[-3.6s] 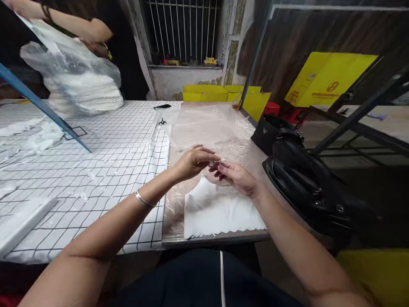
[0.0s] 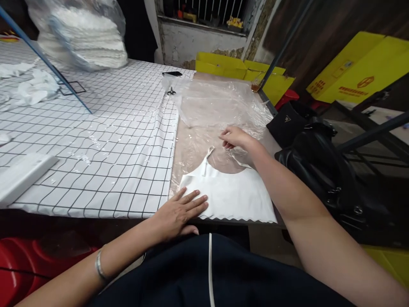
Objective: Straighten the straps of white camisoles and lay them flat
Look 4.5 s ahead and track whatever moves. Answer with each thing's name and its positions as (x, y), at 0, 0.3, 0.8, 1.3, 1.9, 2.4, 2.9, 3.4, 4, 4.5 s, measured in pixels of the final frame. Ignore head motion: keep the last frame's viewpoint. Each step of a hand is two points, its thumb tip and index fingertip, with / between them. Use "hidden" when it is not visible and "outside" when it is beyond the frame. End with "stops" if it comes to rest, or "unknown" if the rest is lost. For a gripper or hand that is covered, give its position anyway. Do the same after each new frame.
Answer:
white camisole: (227, 194) (217, 197) (215, 196) (218, 199) (221, 199) (221, 198) (221, 200) (220, 197) (224, 198) (229, 199)
left hand: (200, 235)/(208, 207) (214, 173)/(215, 170) (258, 160)/(261, 160) (267, 159)/(272, 155) (240, 164)/(236, 160) (239, 191)/(234, 188) (238, 189)/(234, 191) (237, 195)/(240, 182) (195, 196)/(189, 194) (187, 202)/(178, 203)
right hand: (221, 139)/(222, 139) (250, 191)/(249, 193) (258, 185)/(254, 181) (273, 196)/(260, 191) (275, 192)/(261, 189) (251, 176)/(251, 173) (246, 185)/(243, 186) (247, 177)/(248, 175) (264, 174)/(280, 182) (281, 212)/(281, 218)

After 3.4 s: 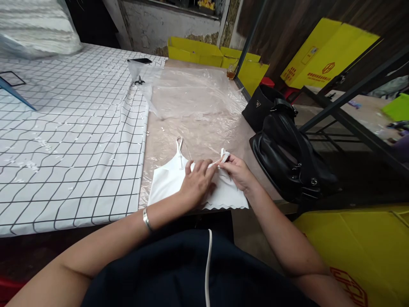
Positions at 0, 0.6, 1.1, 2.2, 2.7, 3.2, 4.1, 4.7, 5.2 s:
white camisole: (199, 187) (201, 187) (208, 188) (179, 99) stops
white camisole: outside outside outside outside outside outside (184, 162) (180, 148) (200, 111)
left hand: (213, 183)/(215, 169) (166, 190)/(162, 188) (161, 196)/(151, 199) (116, 111)/(109, 102) unknown
right hand: (218, 164)/(221, 161) (237, 159)/(251, 165) (252, 192)/(254, 198) unknown

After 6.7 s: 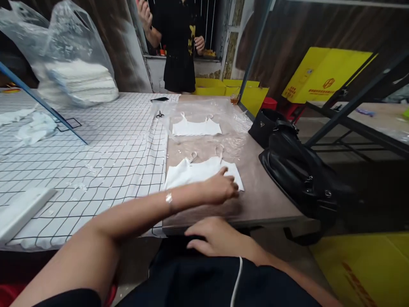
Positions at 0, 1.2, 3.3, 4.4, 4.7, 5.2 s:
white camisole: (201, 175) (213, 200) (78, 180) (21, 192) stops
white camisole: (36, 129) (36, 129) (36, 129) (36, 127) (20, 113) (145, 166)
left hand: (226, 191)/(228, 194) (173, 205)/(167, 212) (8, 187)/(7, 167) (21, 127)/(31, 136) outside outside/(27, 91)

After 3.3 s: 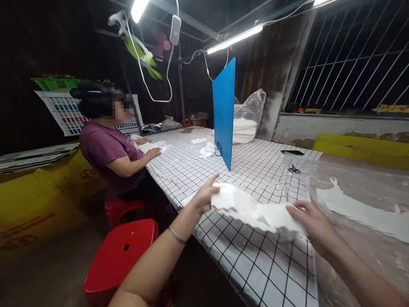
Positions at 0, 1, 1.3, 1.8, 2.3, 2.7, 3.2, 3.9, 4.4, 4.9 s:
white camisole: (252, 211) (264, 218) stops
white camisole: (208, 150) (210, 149) (219, 144) (320, 242) (340, 304) outside (365, 257) outside outside outside
left hand: (220, 191)/(217, 176) (210, 149)/(208, 154) (216, 116)/(223, 125) (270, 138)/(285, 152) outside/(336, 284) (325, 277)/(330, 278) (307, 209)/(309, 208) (364, 183)/(375, 178) outside (384, 230)/(396, 232)
right hand: (285, 206)/(290, 206) (237, 215)/(234, 204) (237, 210)/(234, 203) (373, 239)/(354, 231) outside outside outside unknown

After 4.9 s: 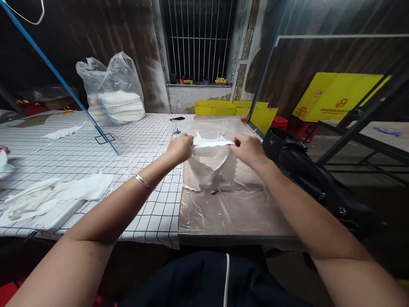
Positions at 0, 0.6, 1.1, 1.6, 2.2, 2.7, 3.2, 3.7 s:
white camisole: (210, 164) (214, 140) (215, 187) (216, 200) (215, 202) (213, 200) (216, 201) (213, 199)
left hand: (185, 150)/(191, 149) (174, 120)/(176, 119) (181, 198)/(183, 198) (216, 216)/(214, 216) (232, 239)/(234, 221) (233, 241)/(235, 221) (223, 204)/(221, 198) (226, 205)/(223, 208)

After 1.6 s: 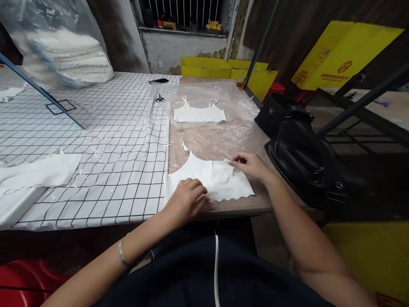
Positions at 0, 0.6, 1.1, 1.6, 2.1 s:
left hand: (208, 197)/(205, 196) (224, 216)/(226, 197) (225, 218)/(227, 198) (215, 182)/(213, 175) (219, 184)/(215, 186)
right hand: (230, 164)/(232, 164) (214, 165)/(209, 162) (214, 144)/(215, 143) (215, 140)/(217, 138) (223, 159)/(225, 153)

